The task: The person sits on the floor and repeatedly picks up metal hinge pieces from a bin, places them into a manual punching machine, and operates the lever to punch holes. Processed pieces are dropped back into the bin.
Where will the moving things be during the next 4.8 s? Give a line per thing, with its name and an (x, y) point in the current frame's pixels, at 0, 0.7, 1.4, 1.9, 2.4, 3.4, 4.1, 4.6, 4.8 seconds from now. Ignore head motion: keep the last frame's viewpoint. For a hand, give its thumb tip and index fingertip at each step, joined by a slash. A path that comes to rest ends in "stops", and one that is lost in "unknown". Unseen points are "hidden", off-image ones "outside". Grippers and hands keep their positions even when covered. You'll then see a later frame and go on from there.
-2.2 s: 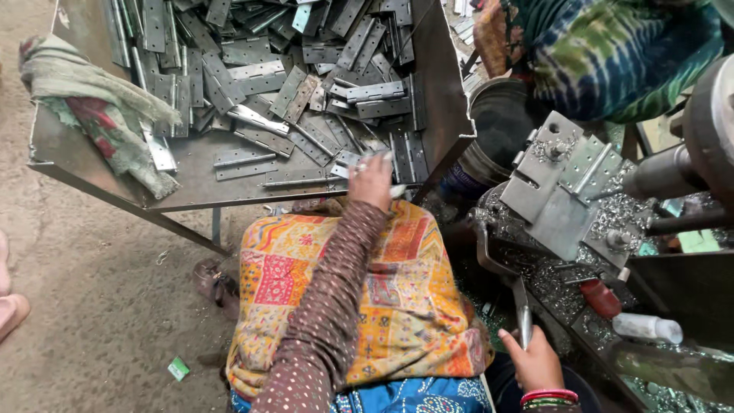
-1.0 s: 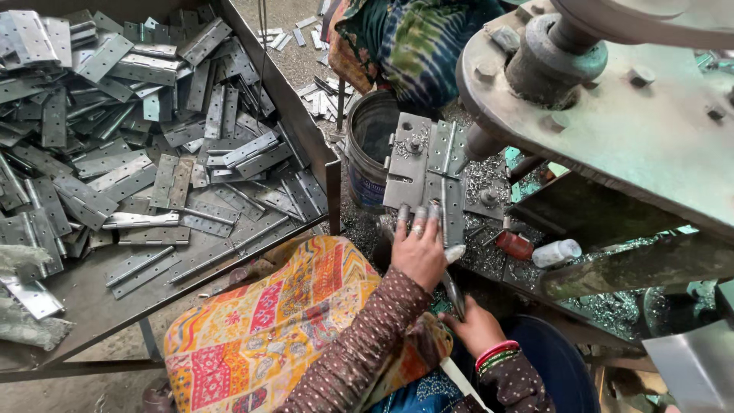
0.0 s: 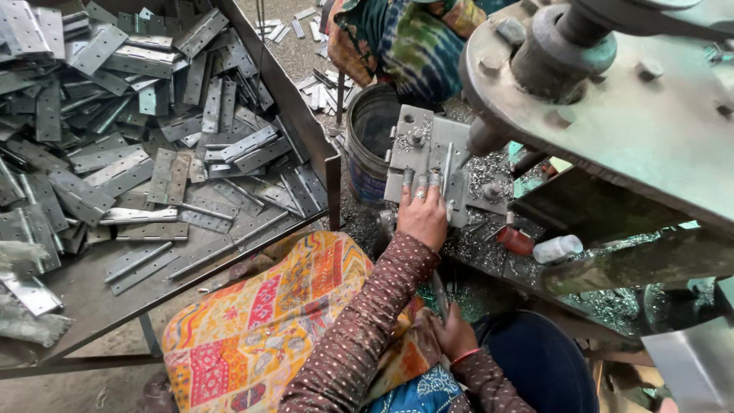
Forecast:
steel hinge: (448, 174) (450, 145) (447, 214) (406, 180) (448, 196) (450, 175) (448, 160) (445, 150) (455, 145)
left hand: (436, 209)/(434, 197) (441, 179)/(440, 172) (437, 243)/(438, 224) (456, 200)/(446, 181) (444, 222)/(437, 198) (442, 203)/(439, 193) (442, 201)/(440, 194) (440, 185)/(440, 176) (446, 182)/(444, 179)

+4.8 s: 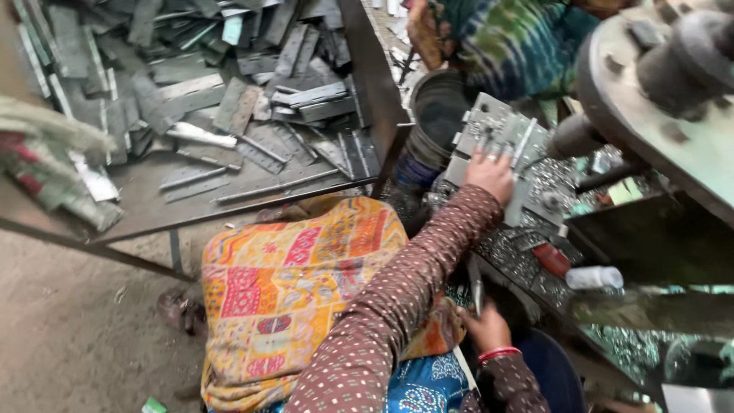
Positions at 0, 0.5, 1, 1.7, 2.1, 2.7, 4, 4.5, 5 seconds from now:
metal machine lever: (476, 281) (468, 281) (485, 265) (488, 260) (485, 258) (482, 271) (465, 283) stops
steel hinge: hidden hidden hidden (331, 151) (332, 146) (458, 148) (510, 170) (510, 169) (519, 151)
left hand: (505, 178)/(503, 176) (488, 172)/(488, 160) (344, 163)/(343, 138) (322, 157)/(321, 144) (318, 147)/(313, 129) (450, 166)/(437, 137) (498, 189)/(496, 180) (495, 199)/(493, 192) (502, 186)/(500, 182)
right hand: (460, 309)/(478, 306) (451, 308)/(472, 307) (474, 294)/(487, 300) (479, 292)/(491, 297) (477, 290)/(490, 295) (470, 294)/(487, 299) (462, 299)/(475, 297) stops

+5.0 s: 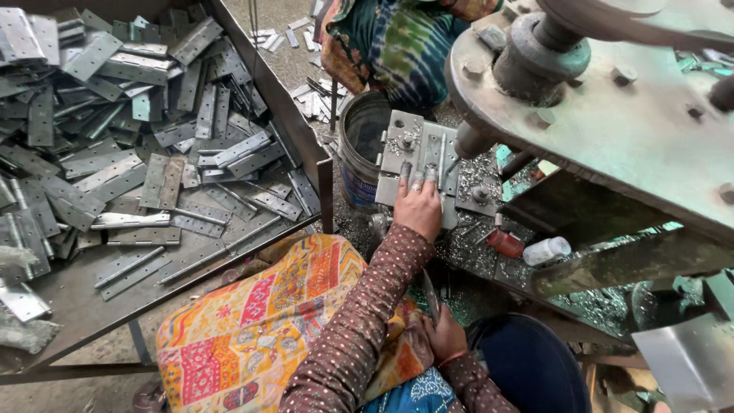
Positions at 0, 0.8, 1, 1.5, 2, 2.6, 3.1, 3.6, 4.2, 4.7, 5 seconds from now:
metal machine lever: (431, 294) (444, 280) (448, 277) (444, 285) (442, 283) (429, 295) (435, 296) (432, 295) (437, 283) (436, 287) (446, 274)
steel hinge: (439, 158) (437, 172) (443, 207) (406, 178) (440, 190) (438, 175) (442, 165) (443, 156) (441, 138) (446, 144) (444, 146)
left hand: (433, 195)/(432, 191) (430, 214)/(430, 204) (433, 235)/(435, 218) (439, 193)/(430, 175) (436, 215)/(430, 198) (429, 193)/(425, 184) (436, 193)/(433, 189) (436, 204)/(433, 199) (434, 180)/(431, 178) (436, 185)/(434, 183) (333, 192)/(323, 178)

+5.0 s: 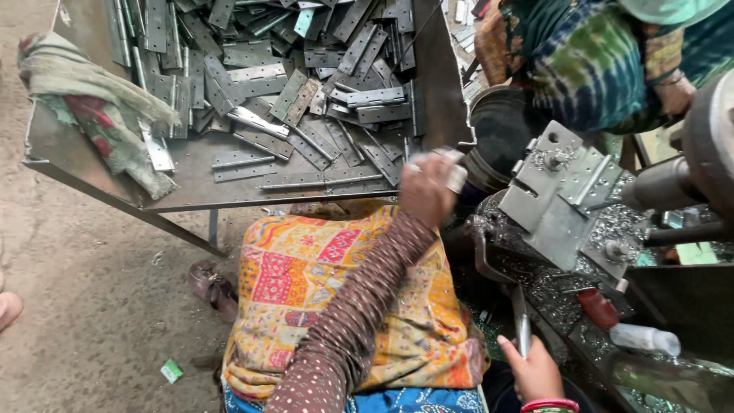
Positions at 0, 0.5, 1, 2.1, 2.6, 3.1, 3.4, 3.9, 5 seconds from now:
metal machine lever: (518, 306) (517, 301) (516, 304) (517, 315) (491, 314) (489, 315) (499, 311) (497, 315) (509, 313)
steel hinge: (382, 164) (392, 164) (383, 151) (576, 242) (570, 217) (577, 205) (586, 191) (594, 177) (534, 201)
left hand: (457, 177)/(454, 158) (396, 158)/(404, 155) (381, 157)/(386, 153) (554, 265)/(555, 239) (545, 234)/(547, 223) (545, 230)/(549, 218) (558, 221)/(556, 216) (567, 200)/(564, 196) (569, 224)/(571, 216)
right hand: (498, 341)/(510, 351) (499, 329)/(507, 339) (498, 332)/(507, 342) (497, 330)/(517, 340) (476, 331)/(489, 332) (483, 330)/(497, 333) (475, 337)/(492, 343) (476, 337)/(495, 341) (489, 335)/(505, 343)

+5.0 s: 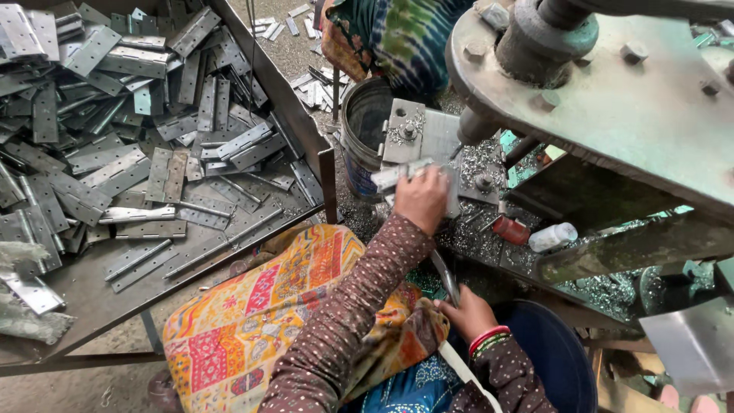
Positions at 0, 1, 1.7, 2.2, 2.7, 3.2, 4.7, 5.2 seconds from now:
metal machine lever: (445, 275) (449, 276) (448, 271) (443, 278) (447, 273) (446, 273) (458, 249) (460, 240)
steel hinge: (404, 176) (439, 191) (438, 174) (435, 178) (437, 165) (439, 150) (437, 134) (437, 134)
left hand: (441, 181)/(440, 173) (439, 222)/(431, 206) (432, 204)/(428, 189) (430, 210)/(425, 195) (430, 191)/(427, 188) (434, 183)/(431, 187) (194, 247)/(175, 228) (207, 239)/(201, 230)
right hand: (436, 304)/(454, 302) (439, 296)/(459, 292) (437, 299)/(455, 296) (430, 306)/(447, 304) (434, 308)/(450, 302) (435, 310)/(449, 305) (456, 287)/(472, 295) (463, 278)/(474, 282)

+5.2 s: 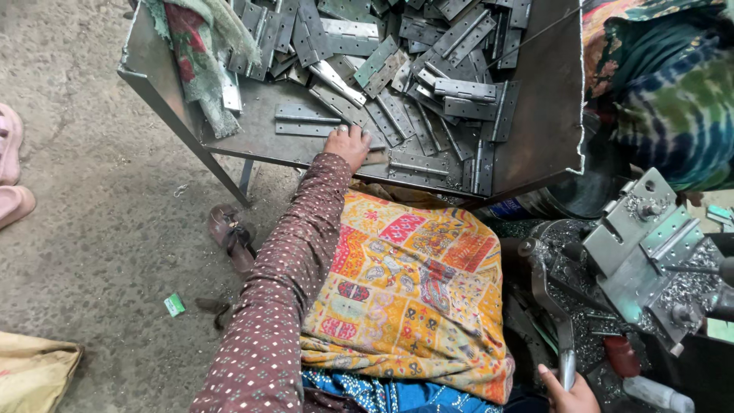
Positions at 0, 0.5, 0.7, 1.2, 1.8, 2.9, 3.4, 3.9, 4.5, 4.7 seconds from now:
metal machine lever: (564, 333) (557, 340) (562, 336) (559, 335) (543, 344) (520, 344) (519, 347) (519, 344) (524, 349) (537, 351)
steel hinge: (672, 237) (672, 237) (672, 237) (672, 237) (672, 237) (709, 237) hidden hidden hidden hidden
rust-tinted steel hinge: (369, 155) (363, 152) (364, 142) (369, 145) (515, 147) (696, 297) (690, 283) (702, 265) (703, 257) (689, 304)
left hand: (362, 149)/(363, 137) (346, 138)/(349, 127) (348, 141)/(352, 121) (357, 154)/(356, 139) (467, 167)/(466, 135) (630, 303)/(625, 282) (618, 287)/(616, 274) (628, 280)/(622, 274) (635, 268)/(627, 263) (615, 306)/(622, 291)
right hand: (539, 365)/(543, 376) (530, 369)/(538, 373) (532, 368)/(536, 374) (532, 365)/(536, 376) (521, 365)/(527, 371) (501, 358)/(514, 360) (507, 361)/(519, 364) (505, 358)/(517, 364) (502, 364)/(517, 376) (519, 364)/(534, 379)

